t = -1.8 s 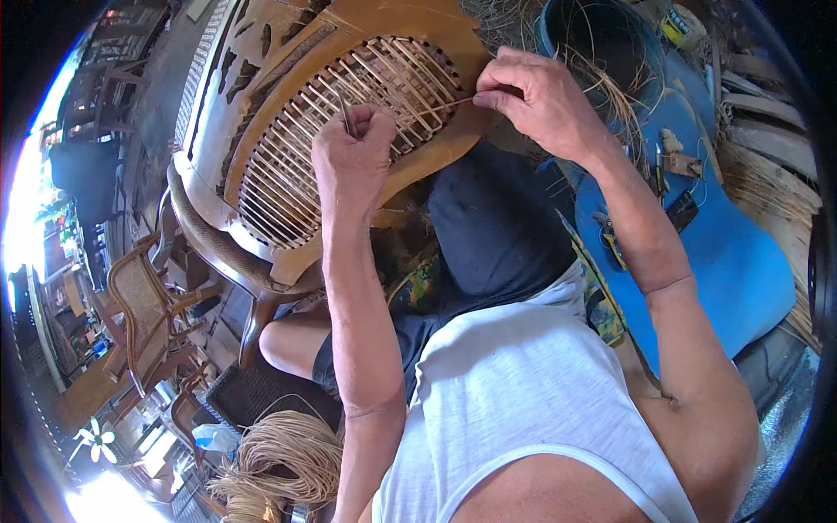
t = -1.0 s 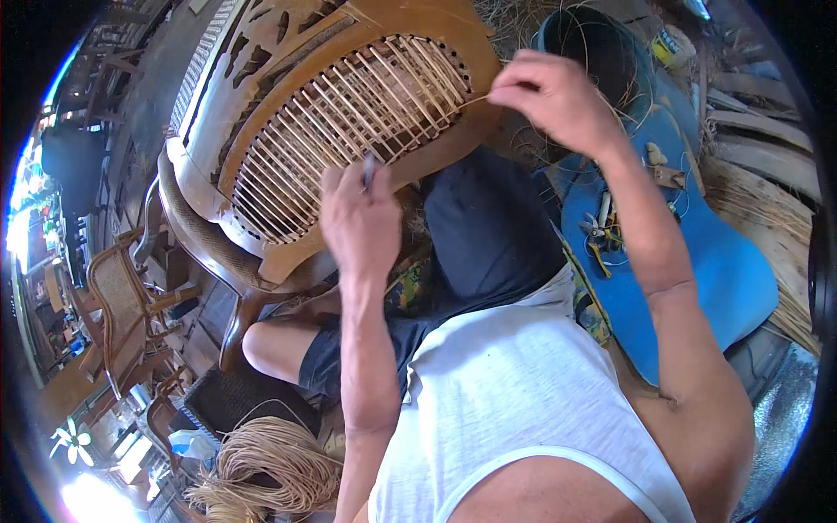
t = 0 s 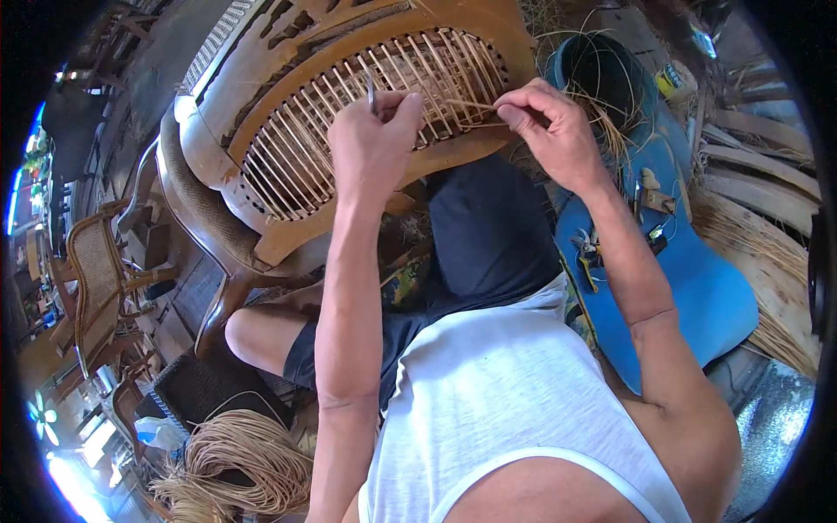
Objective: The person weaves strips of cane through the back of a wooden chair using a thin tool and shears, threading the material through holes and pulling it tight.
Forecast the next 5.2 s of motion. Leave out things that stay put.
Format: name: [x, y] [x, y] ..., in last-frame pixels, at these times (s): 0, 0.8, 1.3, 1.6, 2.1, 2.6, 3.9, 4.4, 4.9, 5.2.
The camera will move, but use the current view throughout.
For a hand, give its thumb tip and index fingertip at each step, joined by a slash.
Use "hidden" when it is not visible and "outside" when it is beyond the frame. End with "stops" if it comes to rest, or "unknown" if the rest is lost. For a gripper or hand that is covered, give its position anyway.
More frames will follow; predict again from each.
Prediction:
thin pointed metal tool: [371, 99] [385, 97] [386, 93] [387, 91] [388, 87] [382, 89] [367, 98] [374, 100] [372, 103] [368, 103]
long thin cane strip: [481, 106] [470, 116] [471, 122] [474, 121] [469, 123] [466, 124] [452, 122] [449, 121] [457, 127] [455, 126]
left hand: [415, 99]/[409, 111] [421, 106]/[411, 118] [431, 110]/[418, 122] [420, 95]/[410, 110] [419, 101]/[408, 110] [419, 100]/[410, 112] [409, 109]/[404, 119] [410, 104]/[397, 119] [411, 114]/[399, 134] [410, 105]/[398, 122]
right hand: [501, 113]/[500, 105] [487, 122]/[492, 116] [491, 126]/[497, 121] [492, 129]/[496, 122] [485, 128]/[490, 124] [482, 134]/[485, 124] [467, 127]/[472, 119] [467, 125]/[471, 114] [475, 132]/[481, 124] [473, 132]/[477, 125]

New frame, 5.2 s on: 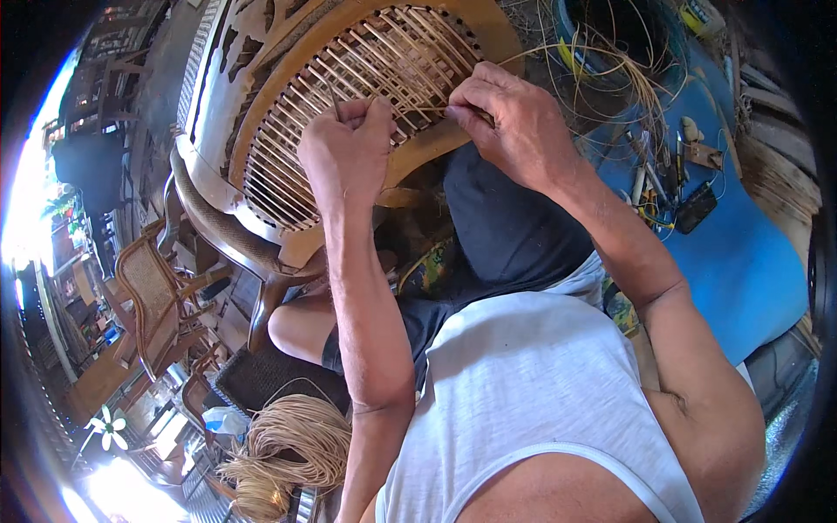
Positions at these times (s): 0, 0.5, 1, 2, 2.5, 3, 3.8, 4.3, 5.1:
thin pointed metal tool: [336, 110] [335, 100] [333, 90] [333, 112] [361, 134] [384, 130] [359, 162] [342, 114] [335, 121]
long thin cane strip: [435, 109] [435, 106] [435, 99] [427, 108] [434, 107] [441, 106] [424, 110] [430, 106] [418, 109]
left hand: [378, 101]/[376, 118] [379, 103]/[374, 114] [382, 99]/[379, 112] [378, 108]/[387, 113] [393, 133]/[403, 116] [399, 125]/[393, 101] [391, 150]/[390, 152] [378, 108]/[374, 117] [372, 112]/[372, 123]
right hand: [457, 111]/[461, 101] [456, 109]/[463, 99] [451, 99]/[461, 91] [447, 106]/[459, 98] [451, 107]/[465, 102] [463, 108]/[474, 102] [439, 104]/[451, 93] [450, 103]/[464, 94] [437, 105]/[453, 98]

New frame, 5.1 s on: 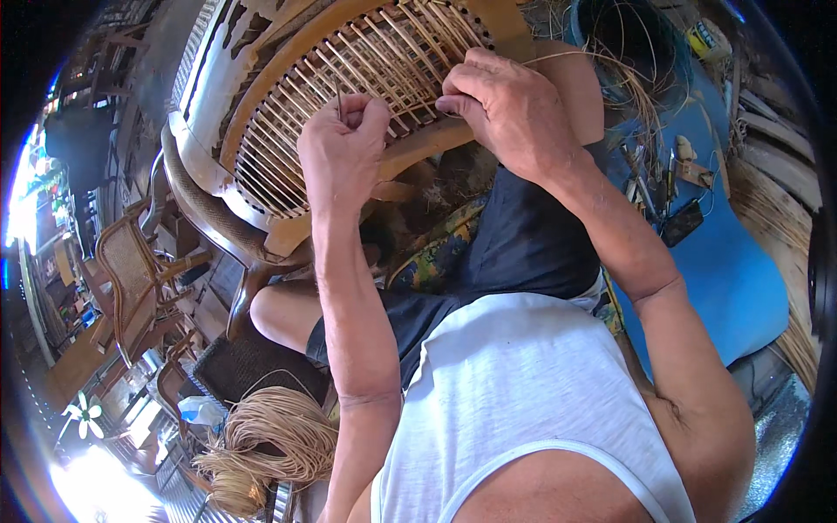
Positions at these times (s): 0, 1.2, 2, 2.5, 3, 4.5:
thin pointed metal tool: [340, 107] [325, 108] [326, 115] [345, 122] [367, 129] [312, 114]
left hand: [380, 102]/[377, 113] [369, 103]/[365, 118] [365, 104]/[365, 121] [375, 111]/[378, 121] [376, 125]/[374, 113] [352, 102]/[357, 119]

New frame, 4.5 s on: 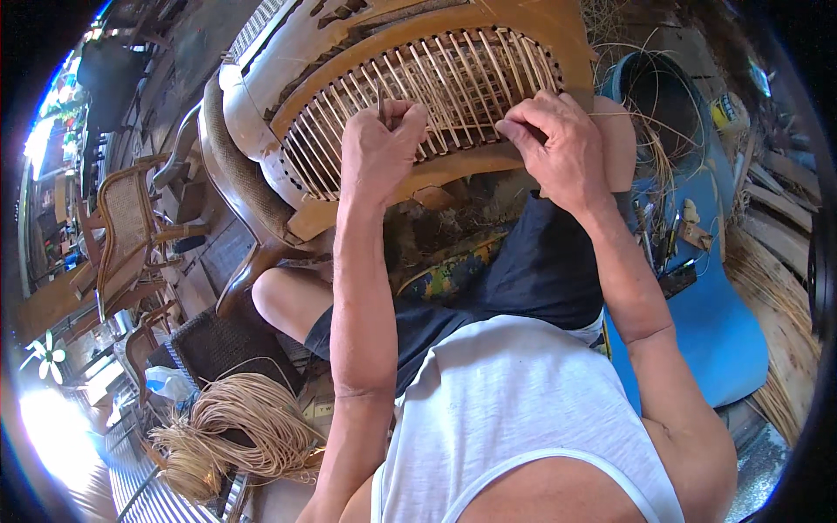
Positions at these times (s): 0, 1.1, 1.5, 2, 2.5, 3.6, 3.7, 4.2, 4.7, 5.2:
thin pointed metal tool: [381, 106] [372, 112] [391, 105] [368, 108] [370, 107] [401, 166] [404, 165] [401, 158] [397, 149] [409, 142]
long thin cane strip: [485, 126] [498, 125] [508, 123] [508, 123] [494, 122] [500, 121] [501, 122] [499, 122] [498, 123] [491, 124]
left hand: [422, 105]/[420, 123] [419, 111]/[415, 122] [420, 115]/[408, 121] [417, 115]/[408, 121] [406, 111]/[403, 123] [422, 154]/[419, 159] [424, 153]/[420, 159] [424, 149]/[418, 160] [418, 137]/[410, 144] [414, 140]/[406, 150]
right hand: [503, 129]/[520, 128] [518, 125]/[529, 125] [528, 122]/[537, 123] [530, 122]/[536, 124] [512, 122]/[523, 122] [519, 121]/[530, 122] [521, 121]/[532, 122] [519, 121]/[529, 123] [519, 122]/[528, 124] [512, 122]/[521, 122]

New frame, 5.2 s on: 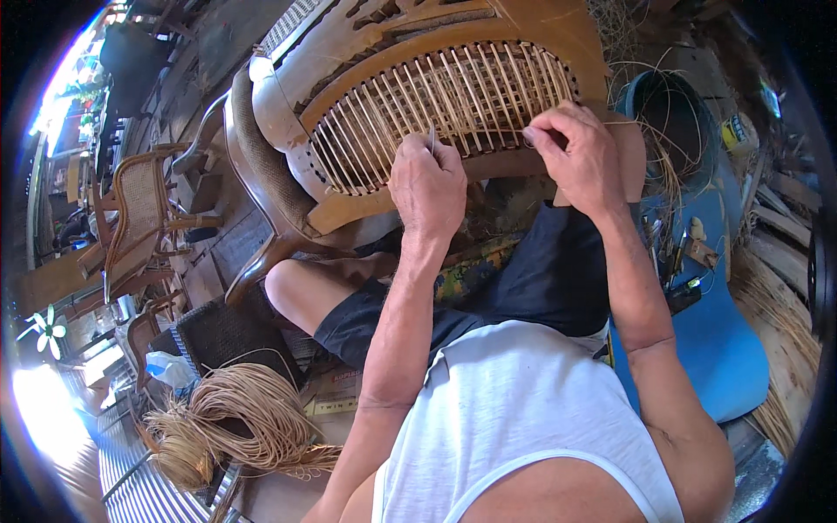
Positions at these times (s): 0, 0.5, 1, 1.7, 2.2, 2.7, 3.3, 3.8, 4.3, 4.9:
thin pointed metal tool: [433, 144] [412, 185] [483, 206] [517, 161] [515, 156] [510, 168] [451, 228] [528, 200] [423, 240] [369, 206]
long thin cane strip: [513, 131] [511, 130] [521, 132] [523, 128] [528, 128] [527, 128] [533, 125] [530, 124] [526, 126] [510, 124]
left hand: [438, 142]/[429, 151] [421, 188]/[440, 186] [433, 193]/[461, 182] [428, 136]/[426, 122] [433, 139]/[433, 131] [433, 137]/[432, 131] [435, 136]/[433, 132] [434, 139]/[429, 130] [427, 217]/[442, 211] [364, 197]/[369, 187]
right hand: [531, 130]/[540, 131] [530, 126]/[546, 114] [497, 231]/[482, 190] [501, 153]/[487, 143] [502, 147]/[489, 138] [494, 154]/[484, 147] [455, 191]/[449, 182] [500, 198]/[515, 182] [450, 264]/[446, 248] [524, 118]/[538, 123]

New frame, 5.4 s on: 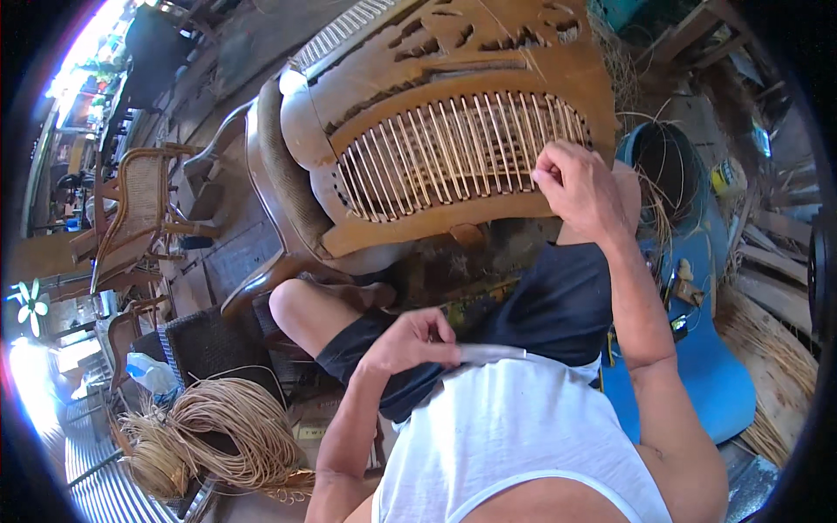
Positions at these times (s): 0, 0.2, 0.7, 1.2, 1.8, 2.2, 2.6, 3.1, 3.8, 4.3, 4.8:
thin pointed metal tool: [473, 353] [471, 366] [393, 199] [438, 174] [423, 191] [428, 175] [436, 187] [428, 165] [423, 184] [434, 169] [431, 165]
left hand: [455, 353]/[451, 340] [462, 373]/[468, 356] [432, 191]/[429, 200] [456, 178]/[448, 181] [452, 178]/[448, 181] [453, 172]/[451, 178] [451, 177]/[449, 179] [446, 174]/[443, 178] [439, 176]/[441, 182] [440, 175]/[436, 194] [437, 173]/[431, 186]

